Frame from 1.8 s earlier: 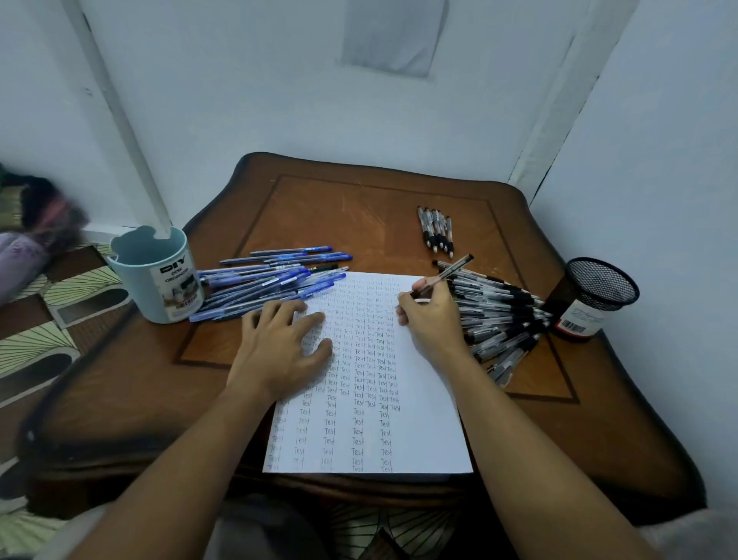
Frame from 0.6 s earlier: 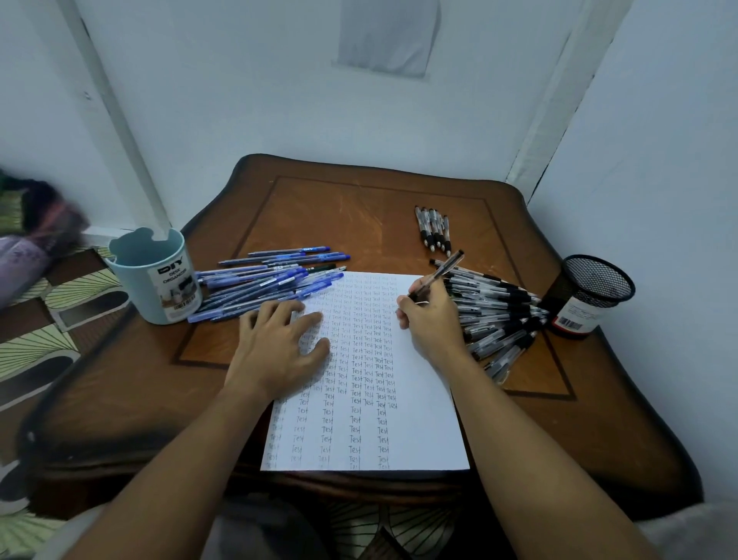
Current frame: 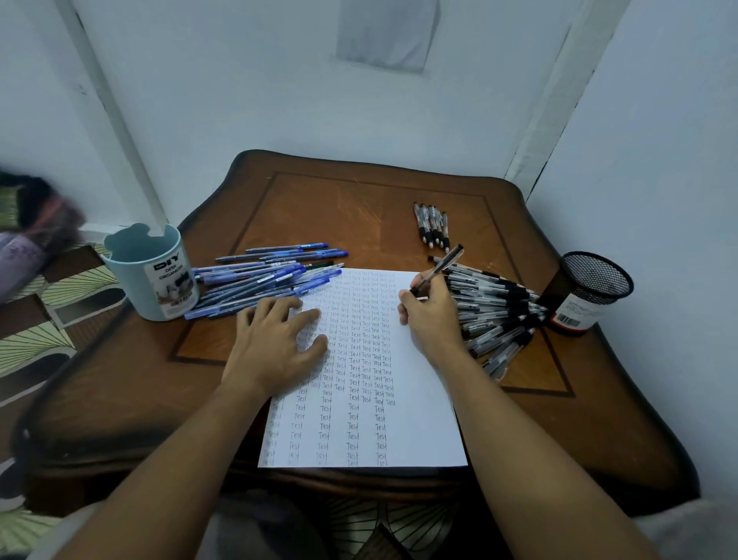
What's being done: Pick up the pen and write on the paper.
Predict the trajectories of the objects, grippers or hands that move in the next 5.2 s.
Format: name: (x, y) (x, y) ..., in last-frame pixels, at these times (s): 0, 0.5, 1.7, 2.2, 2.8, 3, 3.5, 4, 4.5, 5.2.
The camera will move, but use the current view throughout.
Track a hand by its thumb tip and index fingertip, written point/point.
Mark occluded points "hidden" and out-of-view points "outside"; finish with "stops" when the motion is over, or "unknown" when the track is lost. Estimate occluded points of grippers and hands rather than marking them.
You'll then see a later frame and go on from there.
clear pen with black grip: (435, 271) (434, 264) (462, 220) (448, 232) stops
clear pen with black grip: hidden hidden hidden hidden (462, 267) (463, 267) (460, 225) (424, 274) (446, 288) (437, 286)
right hand: (405, 295)/(411, 289) (418, 259)/(412, 275) (458, 227)/(465, 231) (450, 235)/(455, 240) (467, 267)/(463, 265) (465, 265)/(464, 265) (450, 225)/(455, 178) (423, 266)/(419, 263) (417, 294)/(432, 289) (407, 304)/(417, 295)

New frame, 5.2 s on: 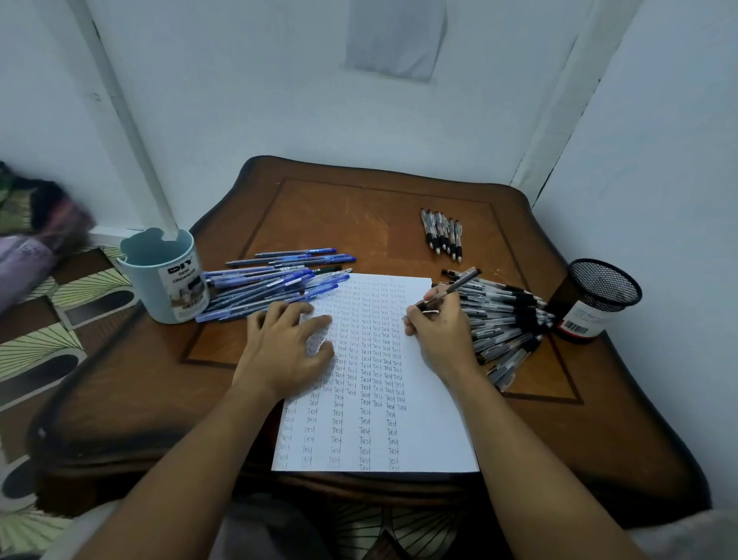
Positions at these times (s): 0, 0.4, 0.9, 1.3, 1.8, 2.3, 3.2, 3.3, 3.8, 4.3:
clear pen with black grip: (445, 292) (445, 290) (450, 290) (454, 290) (454, 290) (437, 308) (437, 321) (438, 317) (445, 261) (458, 232)
right hand: (415, 310)/(425, 300) (414, 309)/(424, 301) (418, 309)/(427, 300) (421, 309)/(431, 300) (419, 305)/(429, 298) (432, 284)/(424, 291) (435, 297)/(427, 311) (434, 295)/(428, 310) (440, 246)/(432, 252) (459, 227)/(460, 242)

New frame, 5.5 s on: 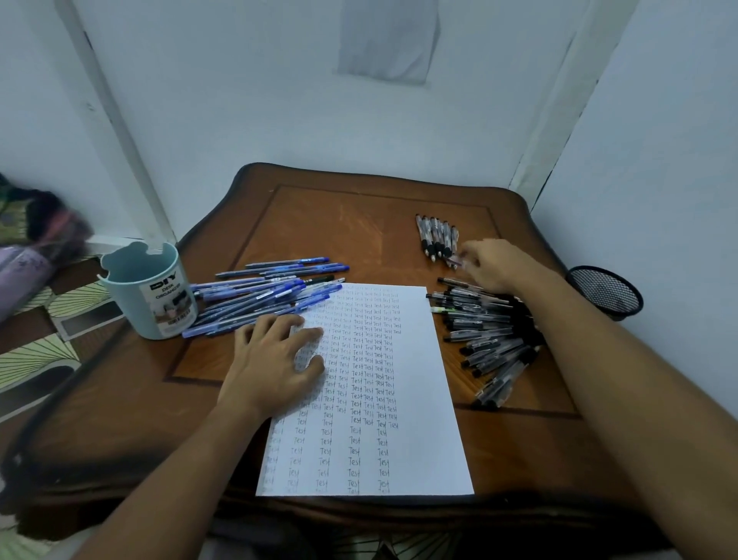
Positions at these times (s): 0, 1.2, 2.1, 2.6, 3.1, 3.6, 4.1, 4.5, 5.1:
clear pen with black grip: (475, 267) (437, 307) (441, 311) (443, 309) (444, 309) (439, 319) (450, 270) (450, 231) (448, 242)
right hand: (463, 261)/(457, 255) (406, 325)/(417, 315) (411, 325)/(421, 317) (409, 326)/(420, 318) (414, 323)/(423, 317) (433, 306)/(422, 316) (416, 296)/(426, 276) (442, 243)/(447, 253) (448, 239)/(451, 238)

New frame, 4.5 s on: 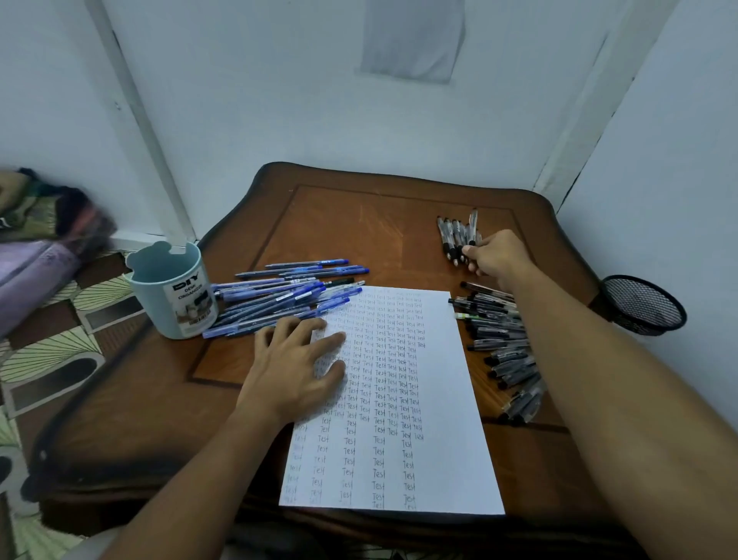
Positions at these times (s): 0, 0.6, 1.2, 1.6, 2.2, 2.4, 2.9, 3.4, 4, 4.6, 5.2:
clear pen with black grip: (473, 236) (470, 247) (479, 252) stops
clear pen with black grip: (491, 291) (491, 291) (485, 288) (462, 261) (456, 313) (456, 318) (464, 319) (463, 318) (467, 318) (471, 318) (465, 325)
right hand: (463, 247)/(468, 258) (469, 244)/(472, 242) (487, 282)/(476, 281) (464, 262)/(455, 231) (464, 288)/(457, 295) (435, 321)/(447, 312) (427, 338)/(445, 324) (429, 339)/(443, 327) (430, 338)/(444, 326) (436, 336)/(449, 325) (453, 312)/(446, 330)

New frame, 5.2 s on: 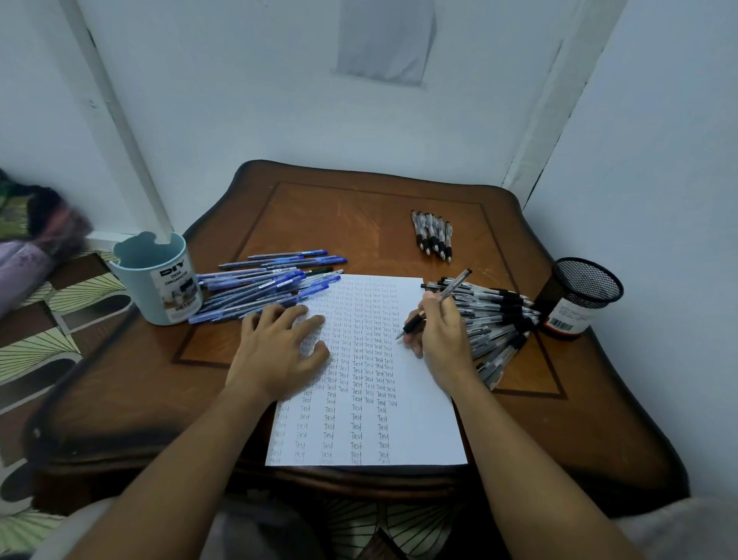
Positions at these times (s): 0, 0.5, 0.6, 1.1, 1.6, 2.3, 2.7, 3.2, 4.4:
clear pen with black grip: (435, 304) (442, 291) (447, 273) (451, 229) (446, 239) (451, 242) stops
clear pen with black grip: hidden hidden hidden hidden hidden (480, 359) (476, 362) (441, 283) (438, 303)
right hand: (426, 294)/(420, 311) (427, 286)/(423, 295) (418, 282)/(423, 275) (440, 236)/(449, 246) (435, 237)/(444, 243) (490, 364)/(463, 368) (472, 363)/(458, 366) (425, 278)/(414, 268) (407, 316)/(420, 308)

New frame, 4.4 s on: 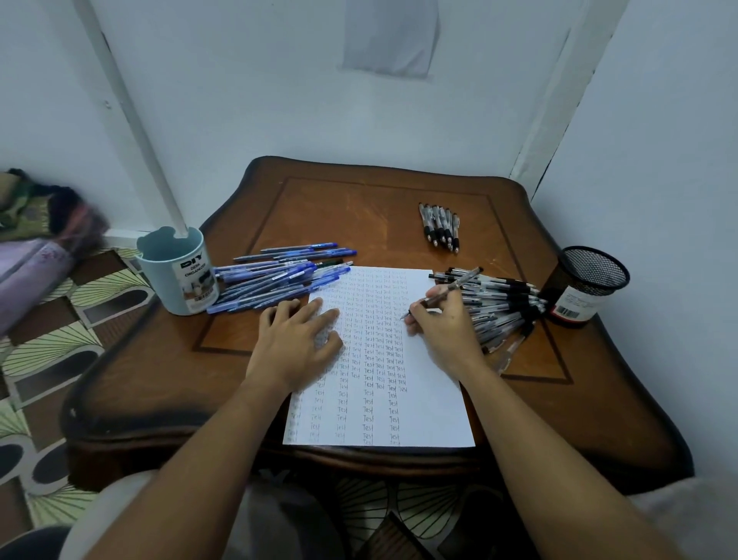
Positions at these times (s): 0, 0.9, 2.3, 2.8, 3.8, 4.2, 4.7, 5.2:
clear pen with black grip: (444, 292) (442, 294) (447, 293) (442, 299) (445, 232) (458, 230) stops
right hand: (415, 305)/(427, 297) (411, 316)/(423, 305) (417, 316)/(428, 305) (437, 284)/(425, 310) (433, 249)/(432, 246) (453, 234)/(458, 244) (456, 234)/(462, 239) (481, 337)/(465, 339)

